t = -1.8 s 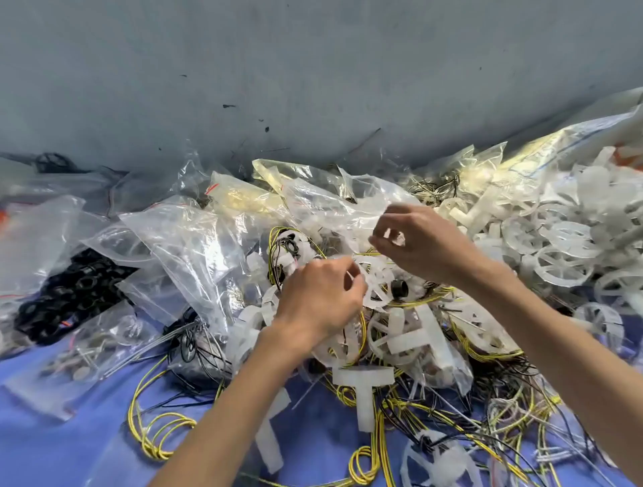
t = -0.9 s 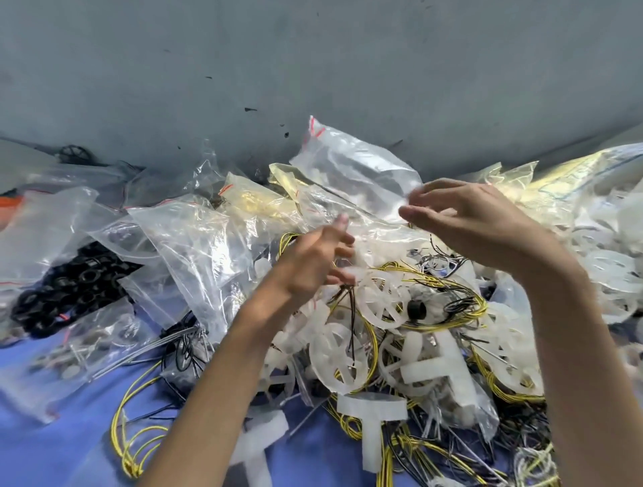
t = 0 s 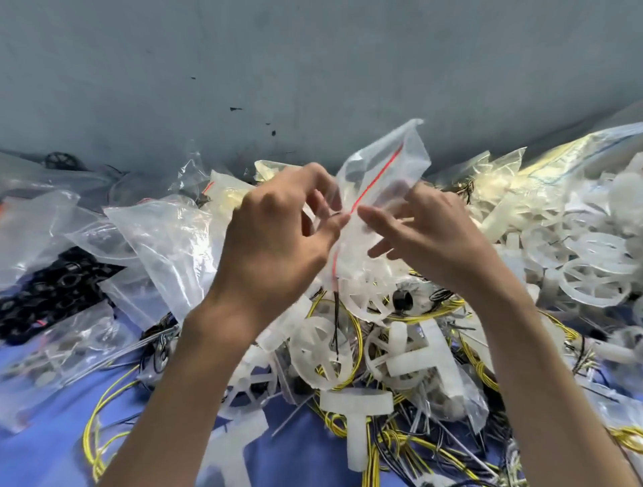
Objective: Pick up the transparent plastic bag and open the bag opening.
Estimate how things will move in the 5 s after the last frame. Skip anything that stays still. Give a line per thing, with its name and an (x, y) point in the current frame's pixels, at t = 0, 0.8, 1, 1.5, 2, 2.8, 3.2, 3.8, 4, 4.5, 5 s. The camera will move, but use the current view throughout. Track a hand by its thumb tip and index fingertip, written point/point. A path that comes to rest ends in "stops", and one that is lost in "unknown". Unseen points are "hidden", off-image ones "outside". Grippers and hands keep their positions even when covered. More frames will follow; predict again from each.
clear zip bag with red stripe: (370, 196) (324, 258) (326, 256) (321, 253) (314, 256) (335, 243) (358, 256) (350, 259) (344, 231) (304, 241) (316, 249)
white plastic spoked wheel: (370, 292) (370, 292) (368, 293) (361, 293) (377, 217) (363, 229) (362, 237) (338, 231) hidden hidden hidden
white plastic spoked wheel: (434, 359) (434, 359) (434, 359) (434, 359) (434, 359) (434, 359) (434, 359) (434, 359) (434, 359) (433, 363) (418, 314)
left hand: (349, 209)/(337, 207) (296, 206)/(326, 195) (307, 249)/(333, 193) (302, 254)/(310, 186) (295, 257)/(302, 192) (342, 259)/(361, 172) (366, 262)/(390, 186) (341, 234)/(368, 168) (337, 231)/(356, 164) (295, 210)/(290, 151) (315, 222)/(323, 163)
right hand: (352, 203)/(363, 211) (357, 342)/(338, 257) (362, 324)/(344, 252) (357, 326)/(341, 254) (382, 258)/(366, 170) (367, 270)/(339, 186) (356, 247)/(334, 240) (348, 228)/(349, 206) (345, 253)/(336, 252) (407, 363)/(390, 314) (411, 287)/(380, 264)

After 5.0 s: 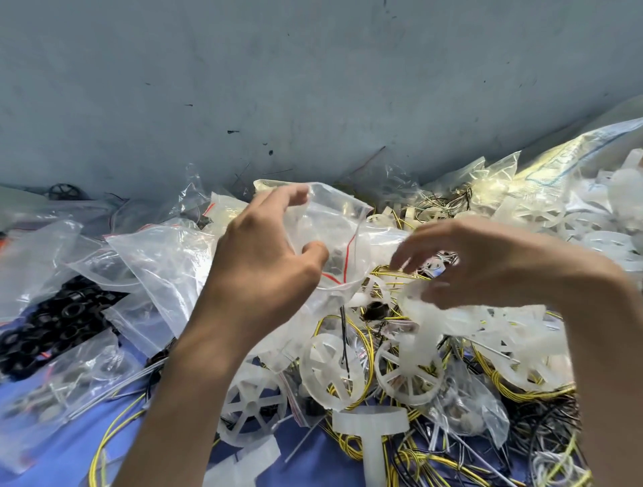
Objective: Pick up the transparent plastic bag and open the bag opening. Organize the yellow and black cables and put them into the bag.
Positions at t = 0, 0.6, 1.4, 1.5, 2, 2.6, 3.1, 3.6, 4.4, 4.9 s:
clear zip bag with red stripe: (320, 263) (330, 286) (322, 281) (328, 280) (345, 268) (341, 286) (356, 309) (362, 296) (300, 300) (305, 315)
white plastic spoked wheel: (427, 323) (365, 271) (344, 258) (347, 252) (360, 250) (365, 286) hidden hidden hidden hidden
knotted black cable bundle: hidden hidden hidden hidden hidden hidden hidden (509, 307) (488, 238) (504, 310)
looped yellow cable bundle: hidden hidden hidden hidden hidden hidden hidden (525, 334) (513, 354) (559, 383)
left hand: (317, 236)/(321, 177) (337, 263)/(367, 204) (301, 231)/(352, 203) (319, 230)/(358, 196) (377, 278)/(358, 182) (368, 262)/(357, 230) (395, 331)/(389, 285) (405, 334)/(392, 290) (510, 316)/(466, 275) (497, 292)/(480, 289)
right hand: (418, 296)/(385, 274) (368, 239)/(355, 223) (372, 307)/(358, 290) (374, 298)/(375, 292) (392, 252)/(390, 228) (482, 437)/(470, 424) (493, 458)/(485, 458) (467, 251)/(468, 251) (499, 103)/(477, 120) (442, 219)/(447, 220)

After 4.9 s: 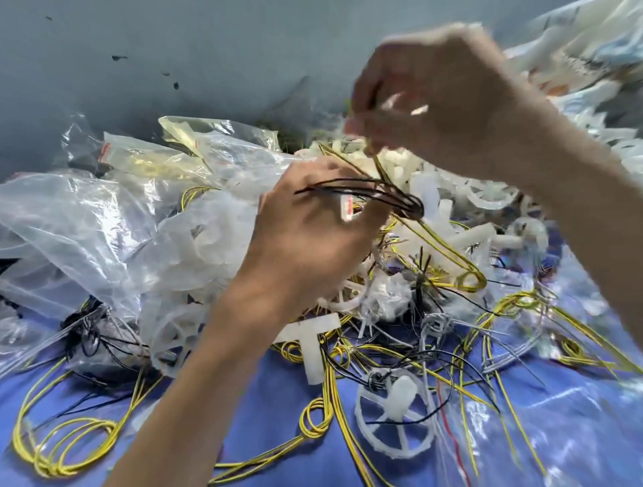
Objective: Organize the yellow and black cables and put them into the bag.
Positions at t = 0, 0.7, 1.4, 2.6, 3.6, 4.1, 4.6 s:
clear zip bag with red stripe: (226, 239) (219, 241) (216, 243) (170, 235) (238, 215) stops
knotted yellow cable bundle: (517, 304) (444, 329) (441, 244) (450, 100) (362, 87) (311, 148) (311, 99)
knotted black cable bundle: (404, 203) (420, 286) (424, 226) (374, 217) stops
looped yellow cable bundle: (442, 251) (384, 262) (394, 230) (408, 225) stops
left hand: (398, 188)/(387, 192) (388, 204)/(372, 200) (384, 213)/(371, 204) (325, 152)/(353, 153) (351, 127)/(368, 142) (353, 136)/(346, 141) (345, 104)/(384, 121)
right hand: (347, 122)/(353, 125) (492, 370)/(443, 354) (443, 231)/(440, 243) (460, 74)/(445, 77) (390, 106)/(394, 108) (361, 188)/(358, 194) (345, 145)/(346, 175)

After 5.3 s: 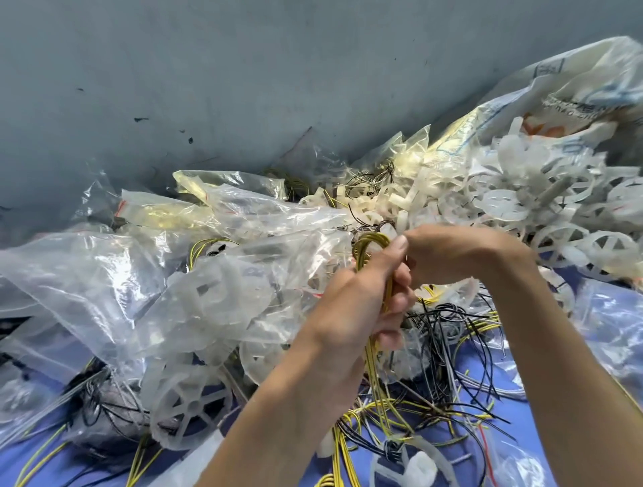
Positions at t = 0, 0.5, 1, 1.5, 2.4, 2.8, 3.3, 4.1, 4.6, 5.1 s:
knotted yellow cable bundle: (372, 251) (312, 221) (329, 227) (321, 221) (328, 217) (362, 237) (351, 236) (374, 291) (373, 290) (360, 268)
knotted black cable bundle: (391, 229) (399, 192) (387, 201) (376, 190) (365, 266) (373, 257) (354, 251) (377, 303) (374, 303) (360, 281)
knotted grey cable bundle: hidden hidden hidden hidden hidden hidden hidden (445, 323) (437, 302) (428, 224)
left hand: (407, 236)/(411, 279) (349, 199)/(378, 229) (382, 223)/(399, 237) (363, 214)/(389, 235) (350, 210)/(392, 218) (370, 179)/(418, 223) (412, 234)/(400, 279) (410, 305)/(408, 313) (409, 303)/(405, 313) (399, 273)/(398, 283)
right hand: (395, 285)/(402, 281) (400, 181)/(398, 184) (397, 177)/(377, 180) (388, 156)/(392, 195) (365, 247)/(347, 246) (348, 219)/(368, 206) (408, 254)/(381, 236) (428, 312)/(435, 304) (429, 298)/(424, 295) (440, 197)/(422, 189)

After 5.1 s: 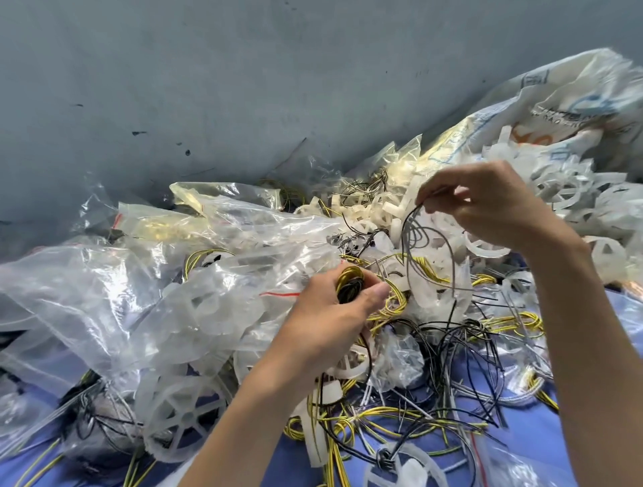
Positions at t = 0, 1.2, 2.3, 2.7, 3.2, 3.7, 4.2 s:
knotted yellow cable bundle: (350, 277) (342, 264) (276, 241) (291, 248) (305, 265) (304, 243) (309, 274)
knotted black cable bundle: (349, 290) (344, 276) (277, 255) (294, 261) (305, 276) (301, 257) (273, 242)
knotted grey cable bundle: (417, 233) (371, 245) (329, 234) (346, 243) (360, 248) (356, 226) (370, 223)
left hand: (387, 282)/(387, 291) (389, 267)/(399, 281) (314, 238)/(319, 247) (332, 250)/(334, 255) (334, 275)/(329, 283) (347, 233)/(342, 259) (303, 212)/(333, 230)
right hand: (428, 207)/(410, 199) (383, 215)/(366, 206) (371, 230)/(376, 238) (355, 235)/(341, 223) (392, 211)/(384, 220) (382, 227)/(370, 219) (368, 221)/(358, 213)

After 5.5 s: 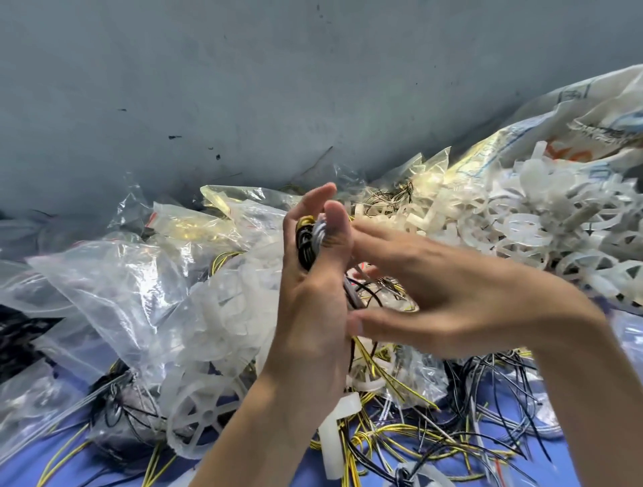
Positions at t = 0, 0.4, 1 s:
knotted yellow cable bundle: (305, 224) (298, 227) (287, 232)
knotted black cable bundle: (305, 246) (301, 236) (294, 221)
knotted grey cable bundle: (320, 233) (316, 225) (309, 214)

